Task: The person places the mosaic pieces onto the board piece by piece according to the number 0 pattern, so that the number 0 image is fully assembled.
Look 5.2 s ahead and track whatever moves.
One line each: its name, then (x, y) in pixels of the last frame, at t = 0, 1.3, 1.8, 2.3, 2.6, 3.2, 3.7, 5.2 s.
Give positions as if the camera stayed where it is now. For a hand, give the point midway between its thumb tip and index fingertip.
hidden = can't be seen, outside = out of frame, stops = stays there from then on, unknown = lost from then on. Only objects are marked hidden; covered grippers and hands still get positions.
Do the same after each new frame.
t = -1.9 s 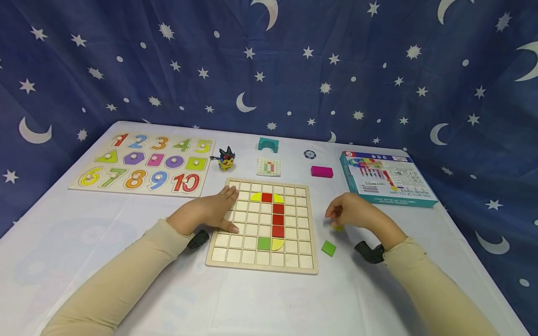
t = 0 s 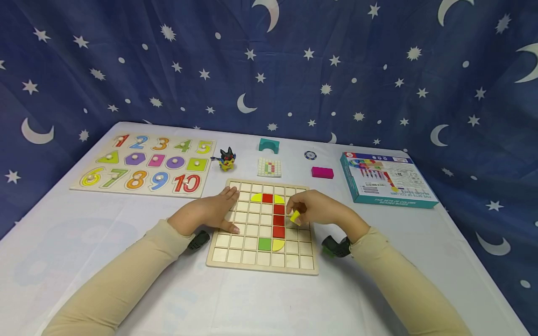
yellow quarter-circle mosaic piece: (295, 217) (259, 234) (252, 241) stops
green square mosaic piece: (328, 249) (328, 249) (328, 249) (328, 249) (328, 249) (328, 249) (327, 248) (263, 207)
right hand: (292, 220) (253, 230) (248, 239) (246, 241) (257, 232) (319, 239) (325, 247) (260, 201)

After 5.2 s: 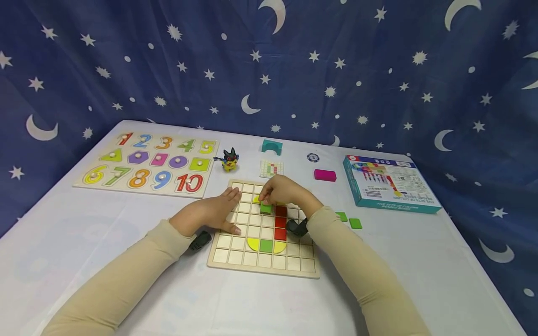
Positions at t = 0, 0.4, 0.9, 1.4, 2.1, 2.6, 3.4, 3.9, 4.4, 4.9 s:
green square mosaic piece: (341, 217) (341, 217) (341, 217) (341, 217) (339, 217) (321, 213) (271, 213) (255, 219) stops
right hand: (262, 203) (252, 204) (256, 204) (305, 203) (336, 217) (320, 213) (270, 210) (254, 216) (285, 211) (344, 217)

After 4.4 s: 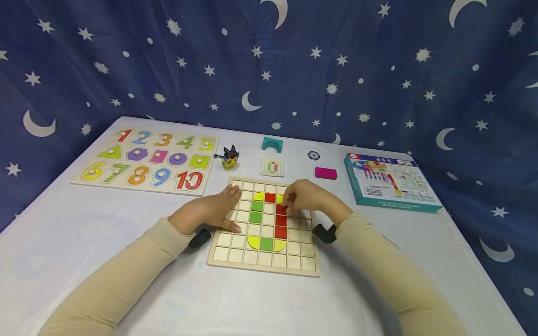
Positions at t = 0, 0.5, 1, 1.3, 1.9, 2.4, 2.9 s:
green square mosaic piece: (356, 222) (356, 222) (353, 223) (344, 221) (311, 218) (265, 223) hidden
right hand: (286, 209) (345, 216) (349, 224) (342, 221) (311, 216) (265, 219) unknown

